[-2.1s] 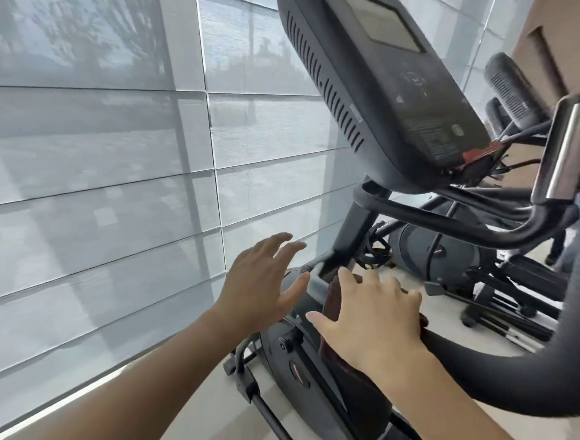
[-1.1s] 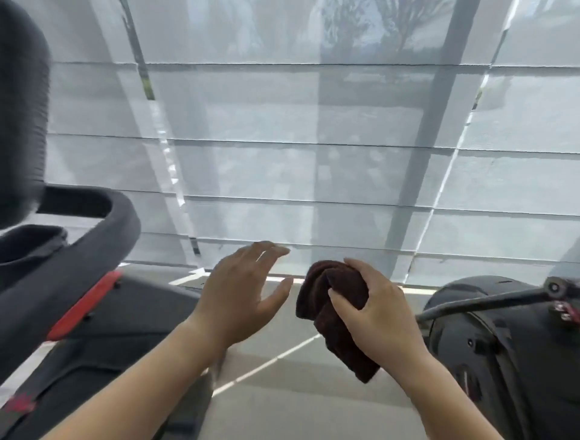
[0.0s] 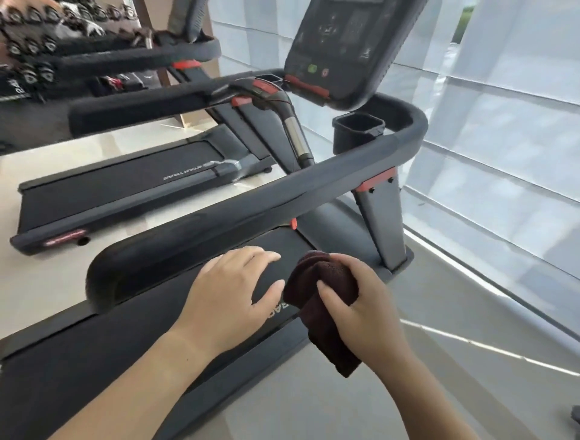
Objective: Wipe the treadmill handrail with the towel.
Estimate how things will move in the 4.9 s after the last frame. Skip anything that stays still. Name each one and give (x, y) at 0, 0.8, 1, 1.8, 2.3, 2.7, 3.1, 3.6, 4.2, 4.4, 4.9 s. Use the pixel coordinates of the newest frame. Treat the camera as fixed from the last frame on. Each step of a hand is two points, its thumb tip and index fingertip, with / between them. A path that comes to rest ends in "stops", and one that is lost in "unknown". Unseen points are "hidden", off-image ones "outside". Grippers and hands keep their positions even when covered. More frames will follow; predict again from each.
dark brown towel: (324, 307) (37, 272) (46, 209) (107, 139) (88, 89) (185, 74) (225, 36) (200, 34) (137, 64) (135, 87) (109, 93)
left hand: (281, 281)/(279, 258) (18, 259)/(54, 233) (22, 215)/(53, 196) (96, 125)/(112, 122) (72, 63)/(96, 71) (178, 58)/(190, 63) (218, 51)/(226, 54) (191, 43)/(197, 44) (109, 67)/(112, 69) (93, 79)/(97, 80) (67, 93)/(72, 94)
right hand: (322, 285)/(322, 259) (51, 244)/(42, 211) (58, 184)/(51, 151) (105, 125)/(117, 112) (100, 86)/(105, 65) (193, 70)/(203, 54) (230, 33)/(240, 19) (202, 30)/(211, 18) (132, 61)/(138, 55) (125, 88)/(128, 81) (91, 96)/(97, 90)

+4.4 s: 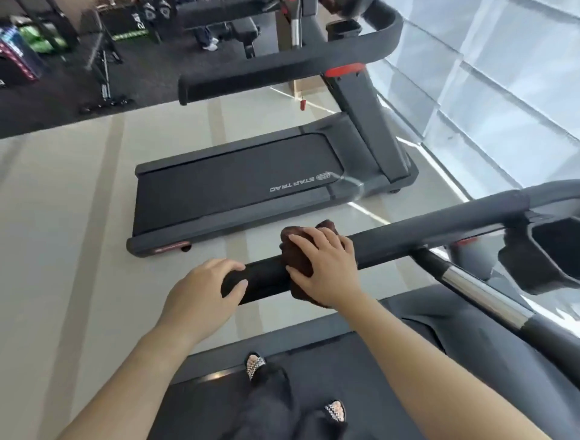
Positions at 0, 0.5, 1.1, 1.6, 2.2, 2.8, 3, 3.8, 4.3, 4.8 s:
dark brown towel: (306, 261) (260, 276) (252, 271) (297, 256) (365, 242) (371, 236) (359, 240) (439, 265) (452, 279) (530, 289)
left hand: (243, 278)/(246, 266) (196, 287)/(201, 275) (181, 258)/(192, 249) (236, 248)/(244, 241) (319, 244)/(320, 249) (319, 244)/(318, 253) (319, 244)/(318, 253) (407, 234)/(408, 217) (429, 237)/(430, 214) (427, 232)/(427, 214)
right hand: (289, 266)/(294, 238) (232, 283)/(240, 260) (236, 264)/(253, 249) (281, 253)/(297, 241) (345, 244)/(359, 229) (352, 225)/(364, 215) (344, 235)/(352, 231) (427, 256)/(444, 260) (446, 272)/(464, 269) (543, 278)/(560, 278)

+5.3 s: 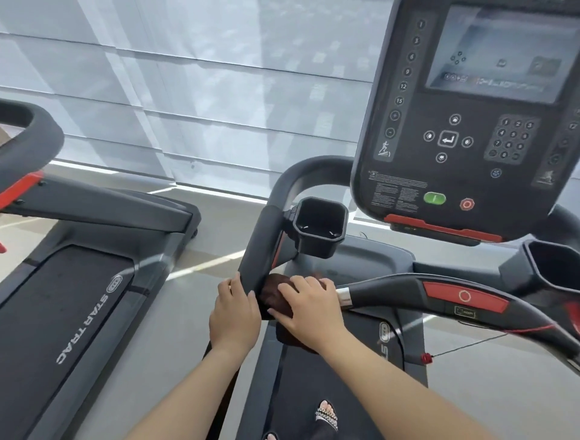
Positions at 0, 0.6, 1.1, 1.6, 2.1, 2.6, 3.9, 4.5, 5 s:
dark brown towel: (288, 305) (337, 296) (450, 291) (425, 298) (483, 311) (541, 336) outside outside outside
left hand: (250, 293)/(236, 276) (256, 297)/(249, 275) (380, 288)/(377, 270) (376, 297)/(374, 277) (394, 290)/(390, 271) (484, 293)/(480, 281) (564, 326)/(554, 324) (570, 327)/(554, 323) outside
right hand: (271, 307)/(287, 297) (326, 296)/(333, 283) (441, 281)/(451, 262) (410, 308)/(416, 283) (475, 304)/(477, 282) (557, 320)/(552, 307) outside outside outside

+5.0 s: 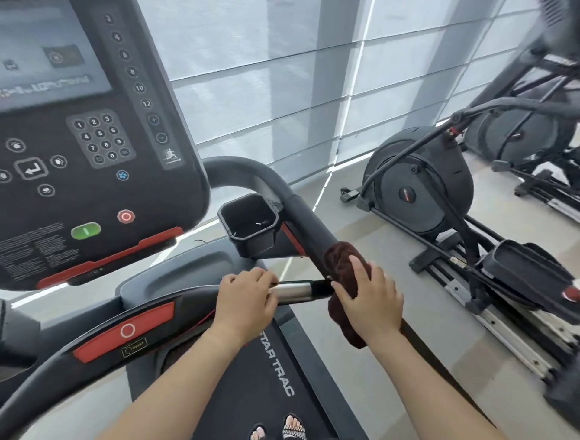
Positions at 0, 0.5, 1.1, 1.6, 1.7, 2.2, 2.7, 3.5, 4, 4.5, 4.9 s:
dark brown towel: (347, 287) (366, 310) (404, 363) outside outside outside outside (387, 333) (265, 303) (253, 218) (252, 212)
left hand: (275, 289)/(278, 280) (270, 303)/(273, 289) (320, 343)/(326, 322) outside outside outside outside (308, 366)/(311, 348) (209, 288)/(211, 284) (203, 230)/(206, 232) (179, 217)/(180, 209)
right hand: (338, 278)/(353, 260) (354, 302)/(380, 285) (394, 358)/(409, 329) outside/(487, 418) outside/(478, 418) outside outside (382, 337)/(382, 312) (260, 306)/(258, 281) (255, 217)/(255, 200) (248, 210)/(248, 196)

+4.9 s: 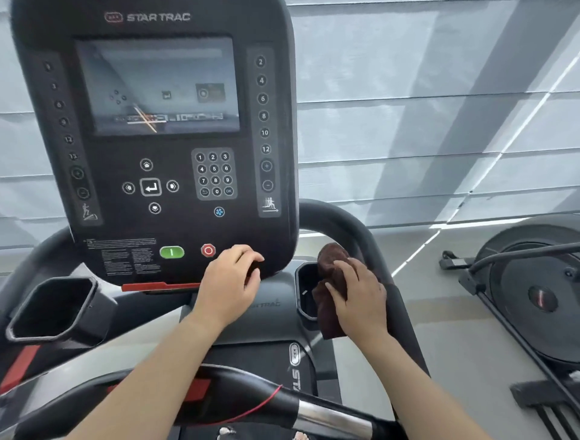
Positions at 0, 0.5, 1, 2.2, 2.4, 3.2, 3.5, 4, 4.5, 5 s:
dark brown towel: (333, 288) (327, 279) (302, 279) (331, 305) (340, 286) (328, 281) (322, 280) (302, 292) (217, 275) (57, 307)
left hand: (254, 273)/(258, 262) (253, 288)/(263, 251) (254, 287)/(264, 250) (253, 292)/(259, 257) (253, 291)/(259, 258) (252, 293)/(260, 261) (253, 295)/(262, 261) (235, 292)/(238, 256) (176, 299)/(178, 267) (13, 327)/(22, 299)
right hand: (329, 284)/(335, 266) (325, 274)/(327, 257) (299, 275)/(300, 259) (333, 303)/(336, 283) (343, 276)/(347, 258) (325, 271)/(325, 256) (315, 261)/(315, 251) (299, 287)/(296, 269) (219, 270)/(218, 249) (55, 299)/(58, 278)

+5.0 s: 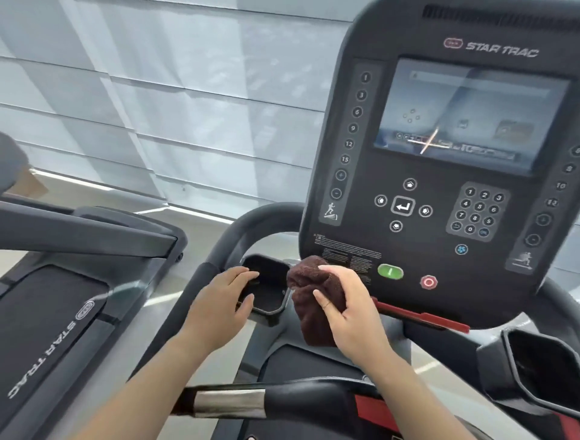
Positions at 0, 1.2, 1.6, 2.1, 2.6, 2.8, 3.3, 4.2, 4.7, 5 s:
dark brown towel: (315, 298) (234, 268) (249, 268) (259, 297) (262, 290) (236, 287) (251, 298) (213, 307) (329, 357) outside
left hand: (251, 294)/(256, 270) (213, 271)/(211, 250) (216, 265)/(216, 245) (217, 266)/(217, 246) (218, 265)/(217, 246) (208, 271)/(212, 252) (195, 285)/(199, 263) (168, 311)/(173, 295) (260, 333)/(269, 309) outside/(357, 433)
right hand: (315, 290)/(317, 270) (238, 263)/(240, 248) (253, 271)/(253, 254) (259, 291)/(266, 281) (260, 282)/(266, 274) (232, 287)/(238, 272) (247, 296)/(250, 282) (208, 310)/(207, 295) (323, 356)/(333, 334) outside

